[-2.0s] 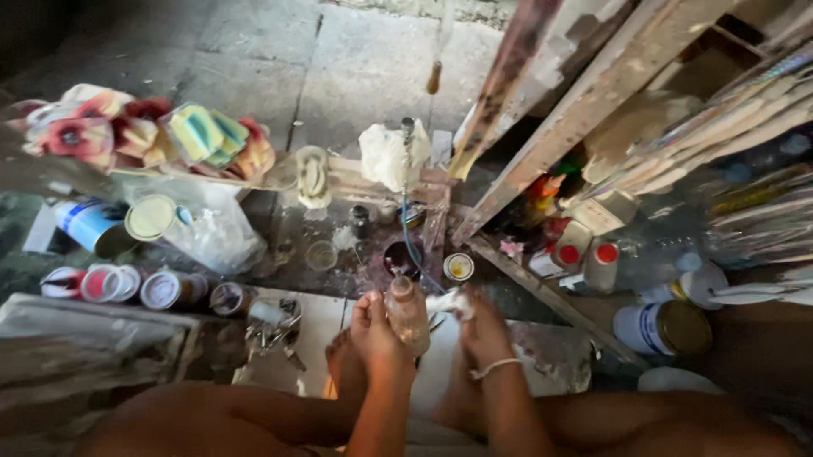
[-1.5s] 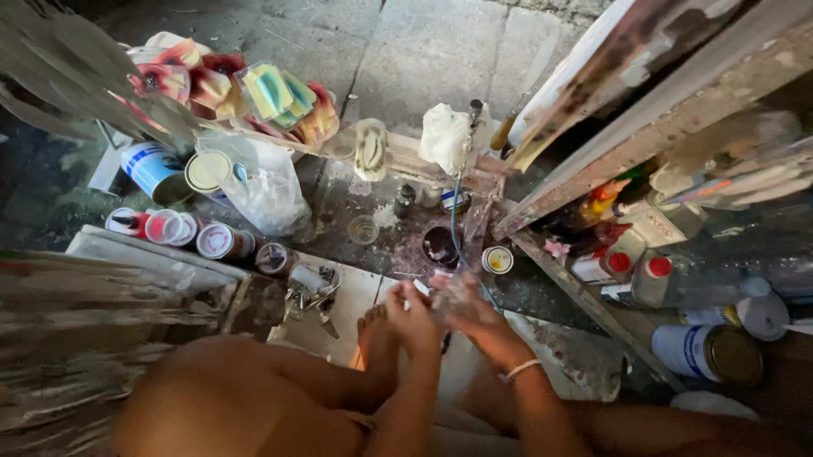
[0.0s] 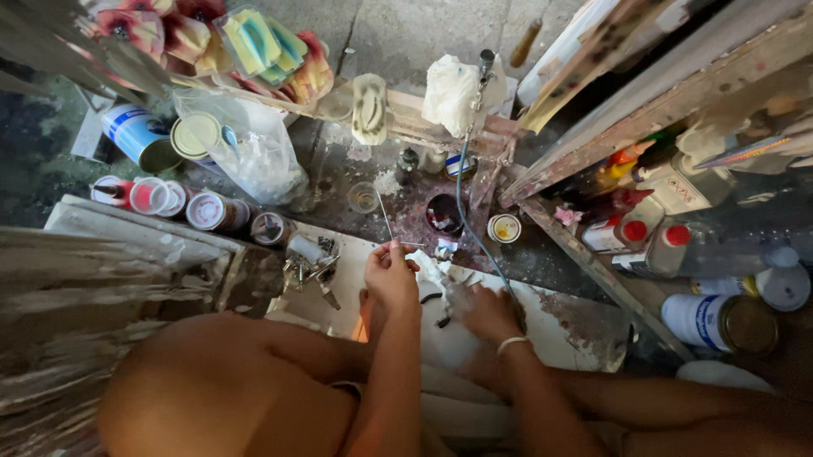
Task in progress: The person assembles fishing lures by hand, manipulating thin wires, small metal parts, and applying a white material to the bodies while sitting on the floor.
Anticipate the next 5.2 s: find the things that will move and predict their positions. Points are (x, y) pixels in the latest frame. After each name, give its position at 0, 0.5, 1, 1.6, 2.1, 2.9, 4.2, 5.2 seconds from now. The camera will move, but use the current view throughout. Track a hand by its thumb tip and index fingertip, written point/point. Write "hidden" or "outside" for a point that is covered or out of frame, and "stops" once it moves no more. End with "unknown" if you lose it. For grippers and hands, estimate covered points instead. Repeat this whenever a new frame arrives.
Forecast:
small clear plastic bottle: (460, 302) (537, 255) (524, 233) hidden hidden hidden hidden hidden
crumpled white tissue: (429, 270) (429, 270) (422, 253) (557, 251) (591, 250) (553, 270) (612, 232) (574, 258)
thin metal needle: (385, 220) (360, 187) (362, 188) (565, 218) (556, 271) (553, 228) (546, 263) (525, 272)
left hand: (394, 243)/(394, 244) (380, 221)/(382, 224) (379, 216)/(381, 219) (536, 270)/(536, 271) (545, 281)/(543, 284) (530, 270)/(530, 275) (532, 286)/(533, 293) (515, 269)/(522, 267)
right hand: (441, 310)/(459, 287) (518, 260)/(543, 258) (432, 258)/(433, 254) (547, 258)/(535, 247) (563, 248)/(562, 233) (542, 262)/(530, 255) (630, 210)/(622, 203) (569, 242)/(569, 240)

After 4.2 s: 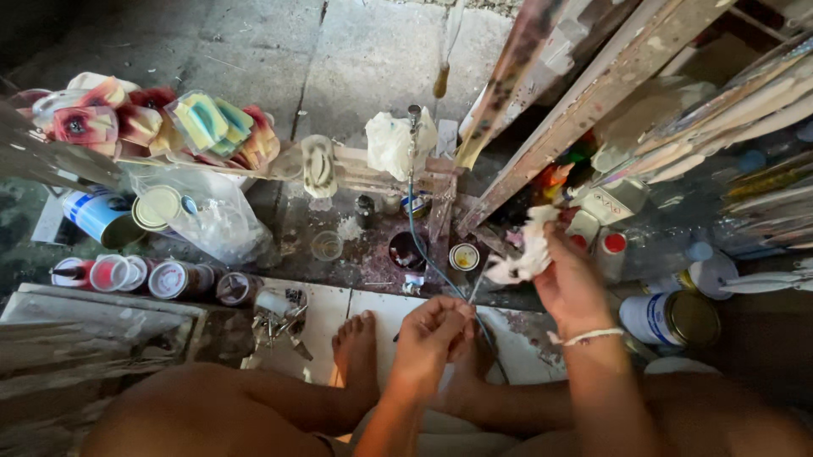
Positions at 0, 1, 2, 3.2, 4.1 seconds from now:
crumpled white tissue: (527, 251) (491, 279) (510, 255) (508, 354) (508, 354)
thin metal needle: (476, 287) (459, 297) (472, 298) (465, 261) (512, 280)
left hand: (467, 309)/(469, 316) (450, 297)/(457, 294) (464, 309)/(465, 316) (454, 300)/(456, 304) (473, 320)/(473, 293)
right hand: (546, 229)/(540, 224) (493, 265)/(494, 264) (517, 268)/(509, 235) (492, 277)/(486, 293) (518, 274)/(510, 270)

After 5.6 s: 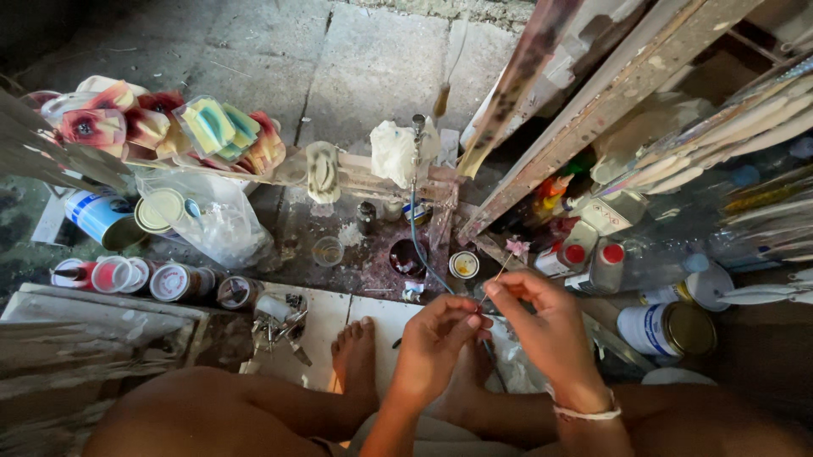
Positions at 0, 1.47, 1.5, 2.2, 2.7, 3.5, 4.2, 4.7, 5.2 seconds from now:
thin metal needle: (498, 275) (484, 301) (484, 301) (512, 269) (507, 272) (508, 264) hidden hidden hidden
tiny metal nozzle: (480, 312) (475, 310) (475, 310) (477, 302) (474, 302) (475, 300) (434, 267) (450, 272) (448, 270)
left hand: (476, 317)/(476, 312) (476, 314)/(482, 309) (476, 314)/(483, 308) (471, 305)/(466, 300) (469, 305)/(463, 300) (467, 303)/(461, 299) (433, 276)/(429, 267) (450, 279)/(448, 271) (448, 275)/(448, 267)
right hand: (491, 288)/(487, 291) (482, 296)/(478, 294) (483, 294)/(478, 291) (500, 281)/(517, 255) (503, 273)/(518, 248) (510, 267)/(500, 266) (569, 345)/(568, 355) (516, 322)/(530, 321) (485, 286)/(500, 264)

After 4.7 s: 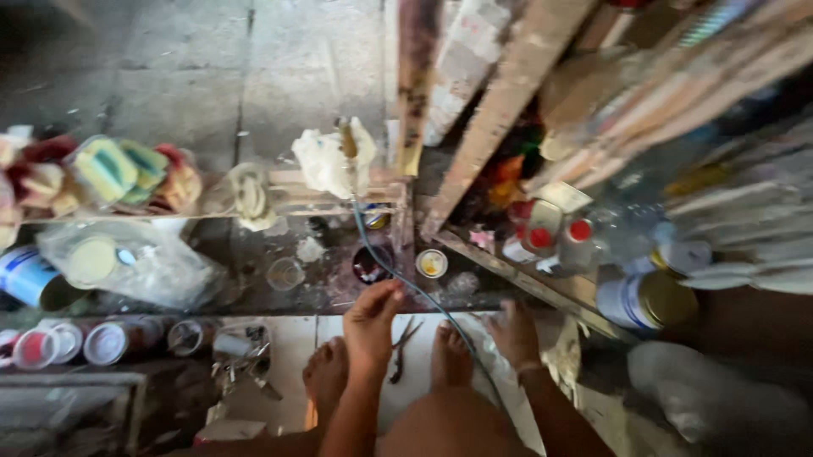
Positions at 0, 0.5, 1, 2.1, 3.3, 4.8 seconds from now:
small clear plastic bottle: (464, 284) (460, 285) (476, 285) (474, 281) (478, 279) (486, 286)
tiny metal nozzle: (398, 288) (390, 290) (406, 294) (410, 295) (414, 296) (391, 293)
right hand: (487, 319)/(503, 315) (444, 292)/(457, 265) (459, 298)/(446, 266) (464, 287)/(442, 266) (472, 294)/(451, 264) (541, 367)/(546, 375)

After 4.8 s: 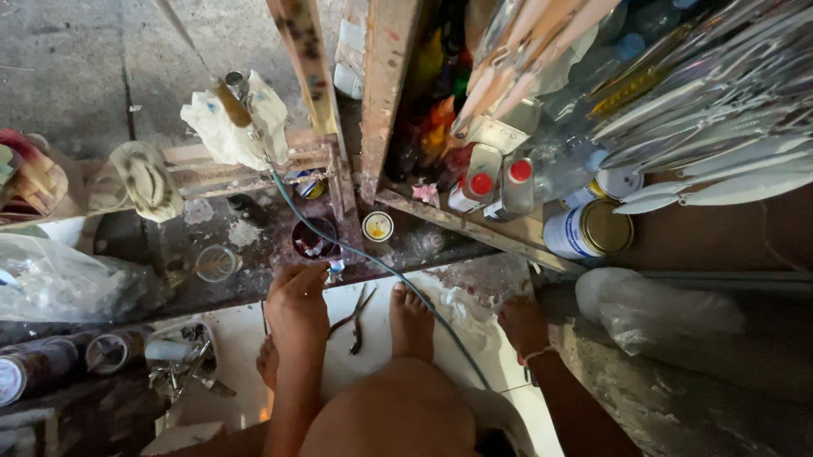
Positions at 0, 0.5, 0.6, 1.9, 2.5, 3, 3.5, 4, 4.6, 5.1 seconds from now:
tiny metal nozzle: (327, 267) (329, 265) (330, 265) (326, 268) (326, 268) (330, 269) (332, 269) (352, 261) stops
left hand: (322, 274)/(324, 266) (323, 275)/(326, 265) (323, 275)/(327, 264) (322, 274)/(324, 263) (322, 276)/(322, 267) (326, 276)/(328, 267) (327, 278)/(331, 269) (343, 271)/(352, 261) (335, 276)/(343, 263) (338, 273)/(345, 264)
right hand: (498, 311)/(503, 317) (563, 312)/(550, 301) (534, 319)/(532, 326) (480, 308)/(482, 317) (494, 335)/(500, 328) (514, 361)/(510, 346) (509, 370)/(511, 356) (507, 305)/(498, 283) (407, 267)/(388, 257) (403, 264)/(384, 257)

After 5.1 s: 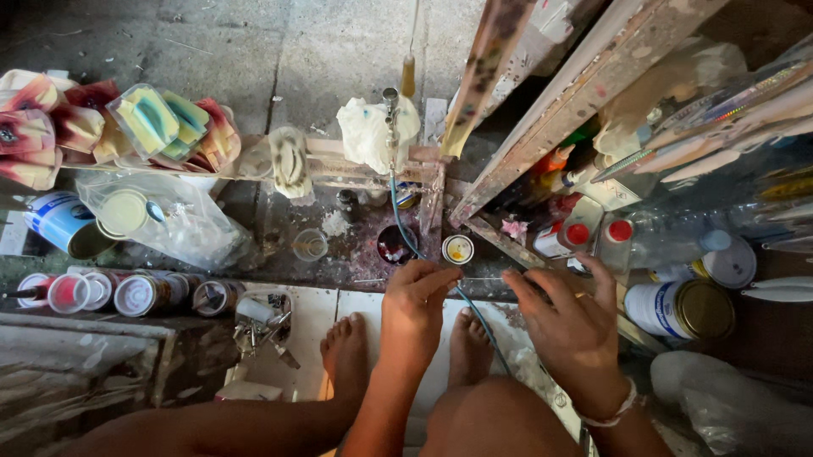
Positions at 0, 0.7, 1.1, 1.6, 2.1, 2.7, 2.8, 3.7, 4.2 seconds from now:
small clear plastic bottle: (507, 276) (507, 276) (507, 276) (507, 276) (507, 276) (502, 276) (508, 281) (556, 275) (554, 275)
tiny metal nozzle: (460, 274) (458, 272) (394, 257) (382, 257) (436, 275) (460, 276) (461, 275) (469, 282) (468, 283)
left hand: (449, 280)/(458, 274) (443, 283)/(456, 273) (389, 267)/(395, 259) (375, 270)/(381, 259) (434, 281)/(434, 272) (460, 278)/(460, 274) (461, 279)/(461, 273) (464, 286)/(467, 283) (466, 286)/(468, 282)
right hand: (521, 287)/(508, 275) (527, 286)/(513, 274) (557, 340)/(556, 336) (470, 311)/(471, 319) (509, 316)/(521, 302) (487, 278)/(506, 255) (495, 288)/(509, 259) (531, 280)/(516, 257) (536, 274)/(518, 256)

